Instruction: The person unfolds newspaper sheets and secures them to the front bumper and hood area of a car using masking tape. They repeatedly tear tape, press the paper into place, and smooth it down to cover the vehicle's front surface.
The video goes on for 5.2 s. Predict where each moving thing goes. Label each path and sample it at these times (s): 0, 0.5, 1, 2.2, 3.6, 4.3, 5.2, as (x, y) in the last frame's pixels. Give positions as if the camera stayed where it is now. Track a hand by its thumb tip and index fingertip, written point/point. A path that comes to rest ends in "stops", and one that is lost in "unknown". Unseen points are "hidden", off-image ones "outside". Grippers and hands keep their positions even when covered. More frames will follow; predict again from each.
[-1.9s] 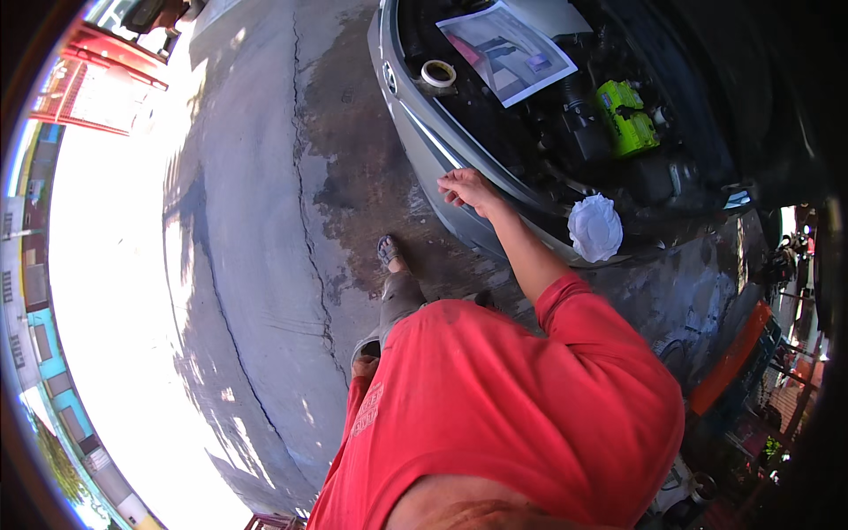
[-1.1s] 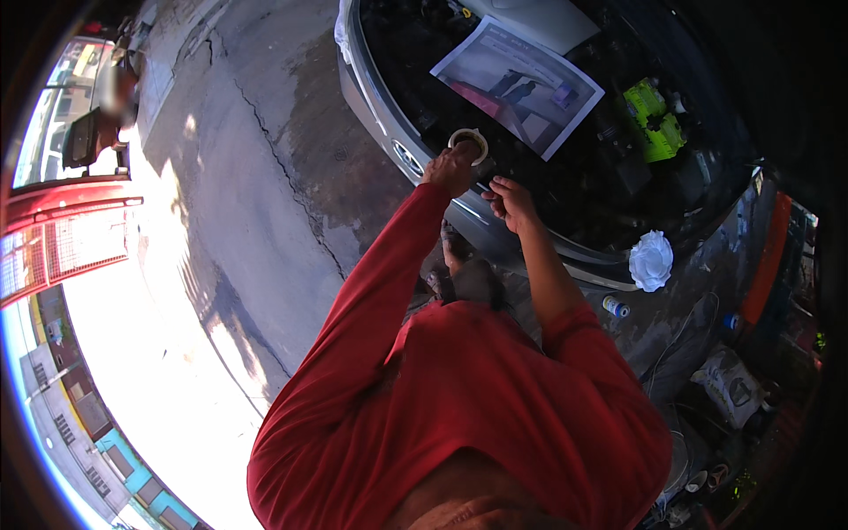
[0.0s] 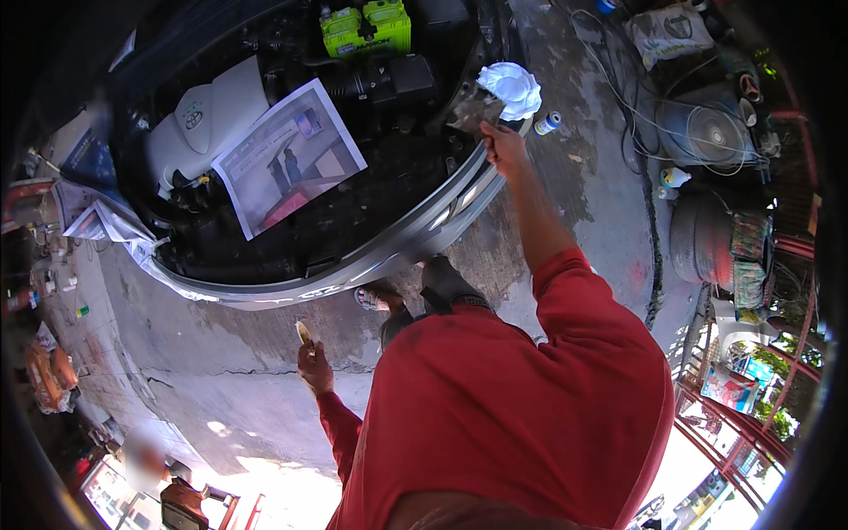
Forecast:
roll of masking tape: (303, 334) (351, 330) (376, 365) hidden hidden hidden hidden
newspaper sheet with blue advert: (289, 159) (289, 159) (279, 175) (308, 416) (304, 479) (268, 484) (283, 399)
flat metal putty scraper: (473, 109) (501, 88) stops
left hand: (318, 343)/(312, 342) (358, 343)/(351, 342) (366, 361)/(361, 356) (312, 443)/(313, 431) outside (310, 474)/(292, 470) (277, 446)/(281, 442)
right hand: (480, 123)/(484, 131) (452, 103)/(460, 96) (316, 134)/(327, 137) (310, 422)/(314, 409) (247, 433)/(240, 437) (283, 493)/(279, 472) (294, 272)/(305, 236)

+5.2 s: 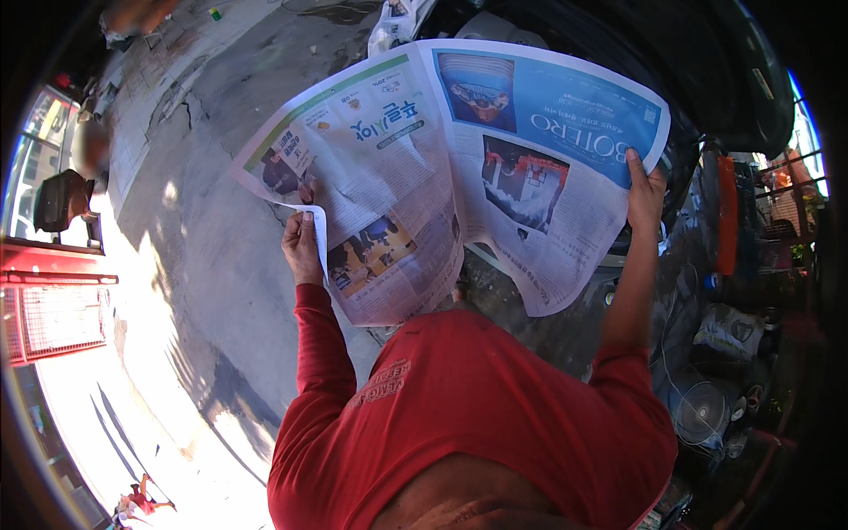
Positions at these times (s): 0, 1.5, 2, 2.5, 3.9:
roll of masking tape: hidden (450, 105) (515, 106) (499, 72) (482, 94)
newspaper sheet with blue advert: (453, 179) (537, 162) (550, 148) (542, 124) (533, 130)
left hand: (305, 214)/(312, 218) (471, 132)/(458, 125) (531, 136)/(528, 124) (495, 96)/(494, 68) (488, 92)/(488, 81)
right hand: (631, 149)/(623, 151) (577, 159)/(578, 153) (571, 109)/(575, 108) (533, 85)/(534, 86) (521, 92)/(521, 90)

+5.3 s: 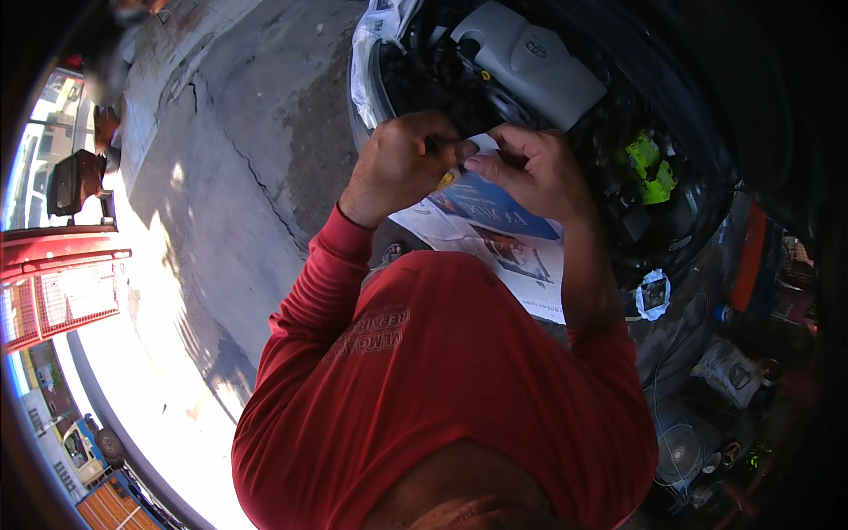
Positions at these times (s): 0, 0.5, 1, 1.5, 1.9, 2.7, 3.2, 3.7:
roll of masking tape: (445, 172) (362, 187) (368, 182) (373, 178) (377, 174) (371, 174) (368, 173) hidden
newspaper sheet with blue advert: (493, 236) (487, 224) (477, 219) (479, 223) (507, 227) (526, 216) (556, 221) (574, 218)
left hand: (465, 150)/(459, 140) (386, 202)/(393, 171) (420, 162)/(433, 152) (428, 164)/(436, 155) (390, 183)/(401, 155) (415, 161)/(425, 156) (381, 180)/(394, 156) (394, 170)/(406, 163)
right hand: (482, 153)/(483, 149) (542, 135)/(544, 136) (569, 139)/(572, 137) (587, 138)/(591, 134) (732, 138)/(728, 134) (793, 147)/(790, 140) unknown

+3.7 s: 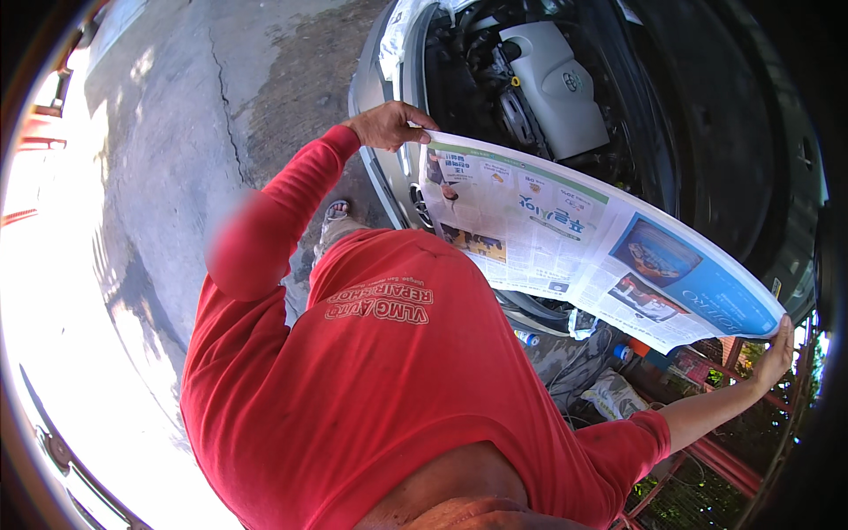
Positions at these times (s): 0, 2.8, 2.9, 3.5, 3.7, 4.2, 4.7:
roll of masking tape: hidden hidden hidden (478, 22) (458, 28) (422, 8) outside
newspaper sheet with blue advert: (586, 249) (600, 208) (598, 203) (514, 90) (500, 94) (483, 91) (480, 74)
left hand: (428, 137)/(440, 135) (657, 128)/(655, 134) (657, 111)/(656, 119) (504, 2)/(506, 4) (481, 10)/(484, 11) (447, 3)/(447, 2) outside
right hand: (787, 322)/(785, 315) (412, 174)/(417, 141) (411, 157)/(420, 125) (515, 207)/(506, 197) (491, 193)/(480, 189) (475, 198)/(473, 199) (452, 205)/(451, 210)

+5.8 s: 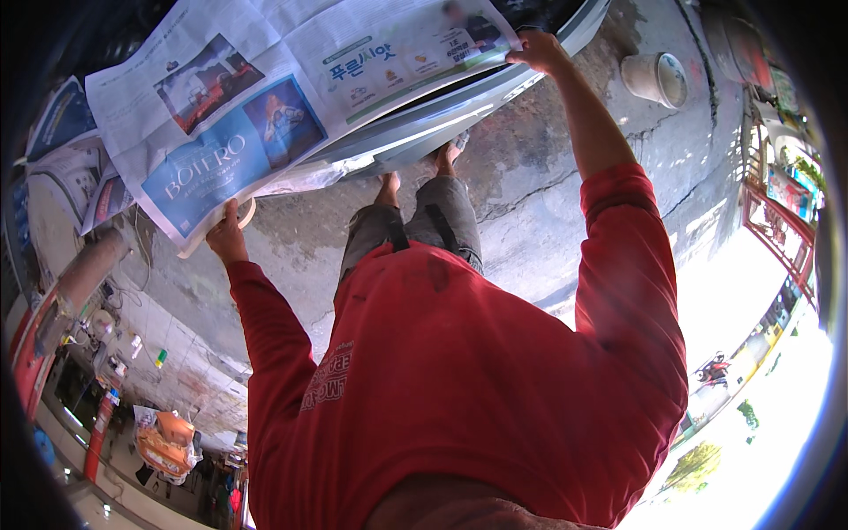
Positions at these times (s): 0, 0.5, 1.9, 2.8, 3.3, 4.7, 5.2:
roll of masking tape: (242, 212) (248, 216) hidden (214, 210) hidden hidden hidden
newspaper sheet with blue advert: (294, 82) (292, 85) (311, 92) (323, 94) (324, 96) (344, 70) (338, 71)
left hand: (231, 201)/(230, 207) (239, 200)/(236, 205) (227, 190)/(217, 191) (223, 178)/(217, 178) (233, 176)/(224, 180) (217, 155)/(206, 158) (214, 161)/(210, 164)
right hand: (507, 60)/(513, 42) (480, 84)/(478, 70) (450, 87)/(474, 82) (388, 115)/(401, 104) (376, 121)/(389, 110) (347, 146)/(341, 138) (330, 140)/(344, 133)

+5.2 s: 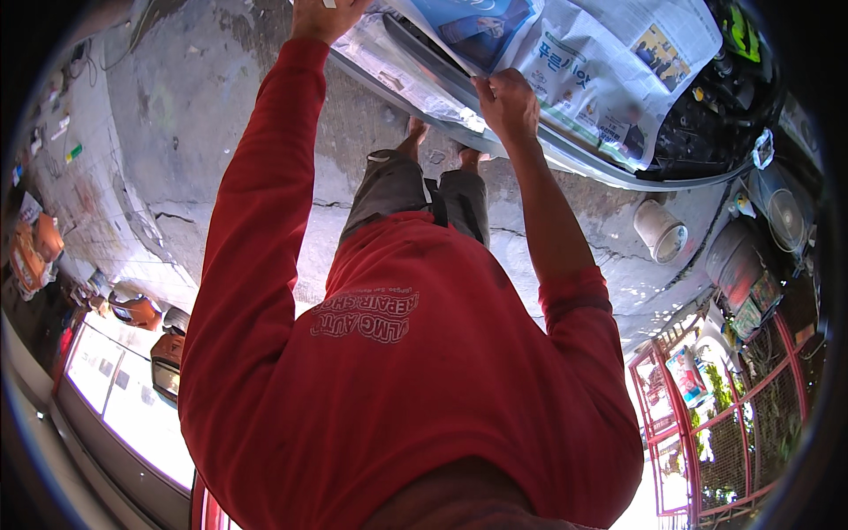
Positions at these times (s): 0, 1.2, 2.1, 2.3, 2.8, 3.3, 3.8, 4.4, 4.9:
newspaper sheet with blue advert: (563, 60) (568, 46) (564, 39) (563, 40) (562, 39) (559, 26) outside outside outside
left hand: outside (358, 5)/outside (368, 4)/outside (368, 3)/outside (374, 4)/outside outside outside outside (464, 147)/(468, 134)
right hand: (475, 81)/(489, 87) (461, 69)/(481, 76) (416, 33)/(441, 48) (417, 31)/(438, 47) (419, 31)/(442, 46) (406, 16)/(429, 25) outside/(388, 9) (377, 53)/(390, 22) (578, 158)/(585, 148)

